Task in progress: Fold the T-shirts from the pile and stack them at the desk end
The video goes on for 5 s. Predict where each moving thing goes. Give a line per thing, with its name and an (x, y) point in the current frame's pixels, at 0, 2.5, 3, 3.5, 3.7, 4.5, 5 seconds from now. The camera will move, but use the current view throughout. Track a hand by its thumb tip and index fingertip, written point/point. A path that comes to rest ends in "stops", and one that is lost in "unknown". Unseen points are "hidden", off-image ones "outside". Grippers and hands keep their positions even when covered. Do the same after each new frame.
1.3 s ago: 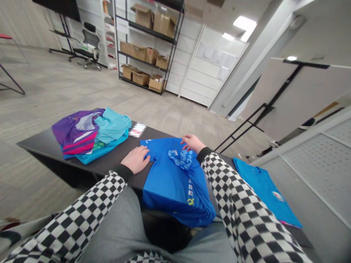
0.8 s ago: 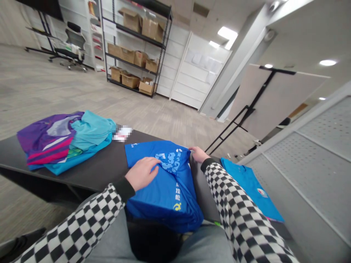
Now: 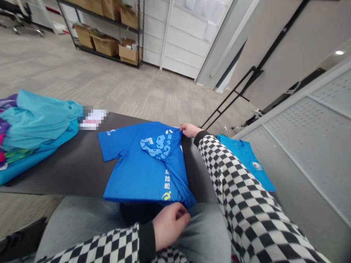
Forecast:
royal blue printed T-shirt: (151, 162) (143, 160) (144, 160) (146, 159) stops
left hand: (191, 218)/(189, 219) (163, 209)/(159, 224) (160, 209)/(154, 221) (166, 206)/(161, 214) (165, 208)/(160, 223) (167, 219)/(167, 229) (168, 222)/(161, 231)

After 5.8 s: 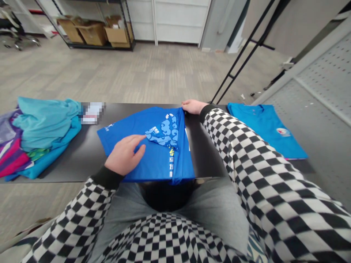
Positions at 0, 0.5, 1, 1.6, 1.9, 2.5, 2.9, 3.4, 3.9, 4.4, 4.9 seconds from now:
left hand: (146, 148)/(147, 140) (142, 140)/(144, 130) (155, 135)/(157, 130) stops
right hand: (181, 108)/(182, 111) (183, 108)/(179, 105) (184, 124)/(185, 126) (187, 123)/(185, 123) (185, 121)/(183, 123) (190, 121)/(187, 121) (186, 123)/(183, 123) (191, 121)/(188, 122) (187, 123)/(184, 120) (191, 123)/(189, 117) (215, 179)/(209, 173)

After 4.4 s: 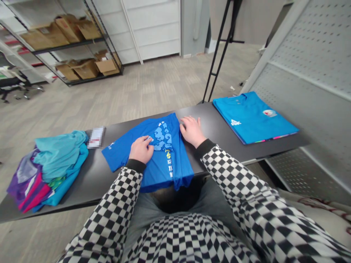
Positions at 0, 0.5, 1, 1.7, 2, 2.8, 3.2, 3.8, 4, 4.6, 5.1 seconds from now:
royal blue printed T-shirt: (154, 152) (154, 152) (154, 154) (153, 157) (151, 158) (155, 160) (154, 162) (153, 163) (153, 165) stops
left hand: (150, 145)/(153, 139) (150, 144)/(153, 138) (176, 198)/(173, 191) (187, 184)/(189, 187) (183, 184)/(186, 177) (183, 179)/(182, 188) (182, 180)/(183, 185) (184, 181)/(185, 185) (185, 181)/(186, 185) (167, 173)/(170, 176) (154, 149)/(150, 139)
right hand: (182, 125)/(179, 121) (211, 170)/(205, 167) (175, 140)/(171, 139) (192, 161)/(195, 165) (202, 176)/(201, 178) unknown

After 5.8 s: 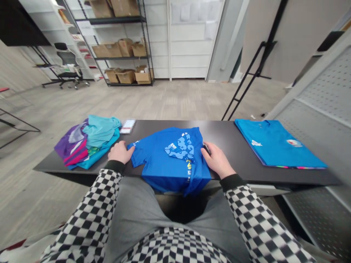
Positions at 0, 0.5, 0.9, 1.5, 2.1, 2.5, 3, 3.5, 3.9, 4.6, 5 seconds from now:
royal blue printed T-shirt: (171, 159) (177, 158) (189, 163) (186, 160) (182, 160) stops
left hand: (133, 147)/(127, 145) (149, 135)/(149, 133) (195, 135)/(193, 131) (174, 140)/(175, 136) (165, 135)/(165, 137) (168, 136)/(168, 135) (166, 139)/(169, 137) (171, 142)/(171, 136) (170, 141)/(171, 136) stops
right hand: (202, 148)/(201, 142) (204, 148)/(202, 143) (203, 150)/(199, 146) (201, 150)/(200, 141) (202, 149)/(202, 146) (202, 152)/(201, 152) (202, 153)/(199, 151) (200, 152)/(201, 154) (202, 153)/(202, 154) (197, 133)/(193, 132) (204, 133)/(201, 134)

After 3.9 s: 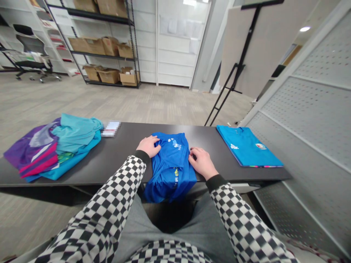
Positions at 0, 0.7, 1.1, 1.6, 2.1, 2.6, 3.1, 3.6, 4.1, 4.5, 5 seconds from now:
royal blue printed T-shirt: (171, 166) (171, 165) (171, 165) (171, 165) (171, 163) (173, 158) (171, 160) (169, 156) (171, 157) (175, 159) (173, 161)
left hand: (159, 145)/(160, 140) (157, 144)/(158, 139) (156, 143)/(158, 138) (157, 144)/(157, 137) (158, 143)/(157, 137) (161, 144)/(156, 135) (173, 150)/(173, 140) (172, 135)/(172, 128) (173, 138)/(170, 140) (180, 191)/(175, 197) (187, 188)/(182, 195)
right hand: (190, 156)/(190, 158) (185, 137)/(181, 136) (191, 138)/(188, 139) (191, 138)/(189, 140) (192, 137)/(188, 137) (190, 136)/(188, 138) (188, 142)/(184, 139) (184, 129)/(181, 127) (191, 128)/(187, 126) (203, 151)/(197, 149) (205, 189)/(199, 187)

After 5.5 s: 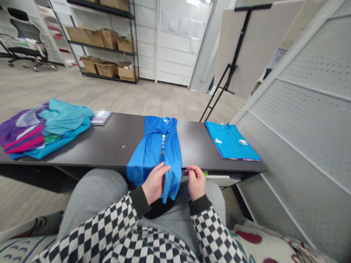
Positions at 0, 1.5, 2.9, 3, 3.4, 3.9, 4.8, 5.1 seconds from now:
right hand: (190, 170)/(187, 169) (191, 171)/(188, 170) (172, 177)/(168, 178) (164, 178)/(160, 176) (152, 178)/(151, 180) (153, 180)/(153, 185) (146, 183)/(148, 189) (148, 190)/(149, 192)

